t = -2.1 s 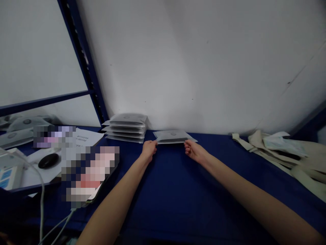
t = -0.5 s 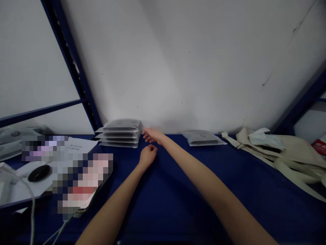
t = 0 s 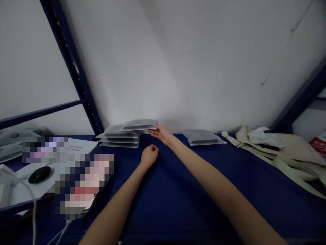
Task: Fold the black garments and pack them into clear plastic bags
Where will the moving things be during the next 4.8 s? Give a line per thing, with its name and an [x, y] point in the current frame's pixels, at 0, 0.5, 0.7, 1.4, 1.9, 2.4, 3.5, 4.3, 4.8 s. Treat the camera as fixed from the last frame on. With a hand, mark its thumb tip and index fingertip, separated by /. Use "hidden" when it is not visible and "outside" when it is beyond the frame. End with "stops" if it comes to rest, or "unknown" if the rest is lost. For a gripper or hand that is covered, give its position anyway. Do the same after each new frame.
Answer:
frosted plastic garment bag: [140, 125] [167, 136] [168, 137] [168, 137] [169, 136] [171, 137] [171, 135] [171, 134] [162, 137]
left hand: [157, 149]/[159, 152] [158, 149]/[159, 152] [161, 149]/[163, 153] [186, 141]/[189, 145] [161, 143]/[162, 144] [156, 142]/[155, 146] [164, 151]/[163, 139] [160, 149]/[161, 140] [157, 149]/[162, 142]
right hand: [155, 127]/[153, 127] [183, 139]/[181, 141] [183, 144]/[182, 146] [184, 142]/[187, 144] [185, 139]/[189, 141] [188, 139]/[191, 142] [170, 149]/[168, 146] [176, 145]/[173, 137] [182, 139]/[184, 136]

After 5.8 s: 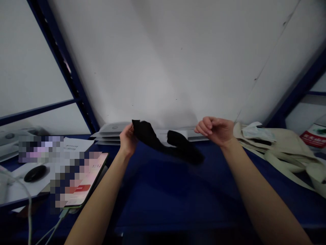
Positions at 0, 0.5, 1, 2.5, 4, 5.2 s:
black garment: [168, 145] [173, 170] [178, 172] [167, 158] [164, 176] [166, 177]
left hand: [134, 124]/[138, 130] [166, 151]/[161, 156] [158, 154]/[145, 154] [144, 140]/[148, 140] [152, 167]/[148, 147] [154, 159]/[146, 147]
right hand: [207, 121]/[209, 128] [175, 161]/[172, 159] [192, 153]/[199, 157] [175, 143]/[177, 146] [194, 173]/[199, 168] [174, 151]/[176, 152]

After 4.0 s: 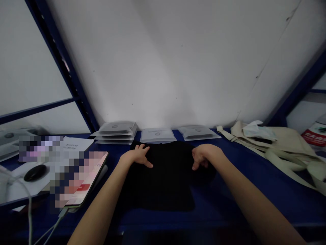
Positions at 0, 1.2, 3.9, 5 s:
black garment: [164, 175] [166, 176] [171, 187] [172, 159]
left hand: [152, 166]/[148, 146] [154, 158]/[146, 146] unknown
right hand: [194, 172]/[199, 167] [174, 150]/[176, 151] [217, 205]/[210, 201] [219, 172]/[211, 167]

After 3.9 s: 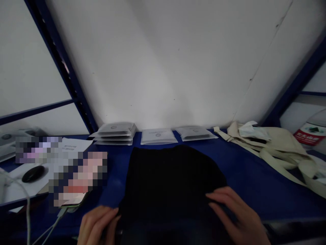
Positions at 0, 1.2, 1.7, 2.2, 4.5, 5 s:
black garment: [169, 185] [170, 159] [170, 158] [169, 158] [156, 157] [157, 156]
right hand: [213, 202]/[206, 198] [215, 171]/[208, 166] [210, 155]/[219, 162] [211, 151]/[214, 157] [177, 157]/[169, 158] [177, 157]/[169, 158]

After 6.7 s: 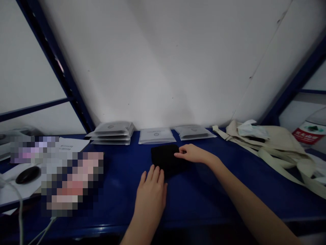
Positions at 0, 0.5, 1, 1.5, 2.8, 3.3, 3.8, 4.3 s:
black garment: [166, 159] [167, 158] [166, 161] [166, 160] [164, 153] [163, 151] [165, 153] [160, 152]
left hand: [164, 182]/[166, 171] [160, 172]/[160, 166] [158, 156]/[159, 159] [147, 147]/[148, 146] [151, 140]/[156, 141] [157, 150]/[154, 139] [156, 150]/[157, 148] [153, 151]/[158, 147]
right hand: [174, 154]/[183, 157] [173, 151]/[175, 154] [171, 155]/[174, 158] [172, 152]/[172, 153] [166, 145]/[166, 143] [164, 146]/[160, 139] [170, 143]/[170, 141] [167, 160]/[162, 145]

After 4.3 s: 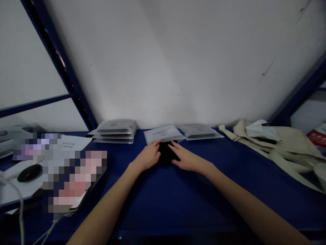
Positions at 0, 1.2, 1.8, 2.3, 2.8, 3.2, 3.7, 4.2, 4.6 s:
black garment: [166, 152] [166, 144] [161, 135] [160, 138] [161, 138] [164, 141] [164, 142] [162, 143] [172, 141]
left hand: [158, 152]/[163, 147] [158, 148]/[161, 141] [157, 148]/[160, 141] [158, 147]/[158, 141] [157, 147]/[156, 142] [147, 141]/[148, 141] [150, 143]/[149, 143] [152, 143]/[153, 149] [160, 147]/[157, 152]
right hand: [173, 161]/[167, 145] [164, 151]/[160, 142] [161, 140]/[156, 134] [158, 142]/[159, 132] [165, 144]/[165, 138] [168, 149]/[166, 144] [162, 152]/[161, 143] [164, 147]/[162, 148] [158, 146]/[156, 154]

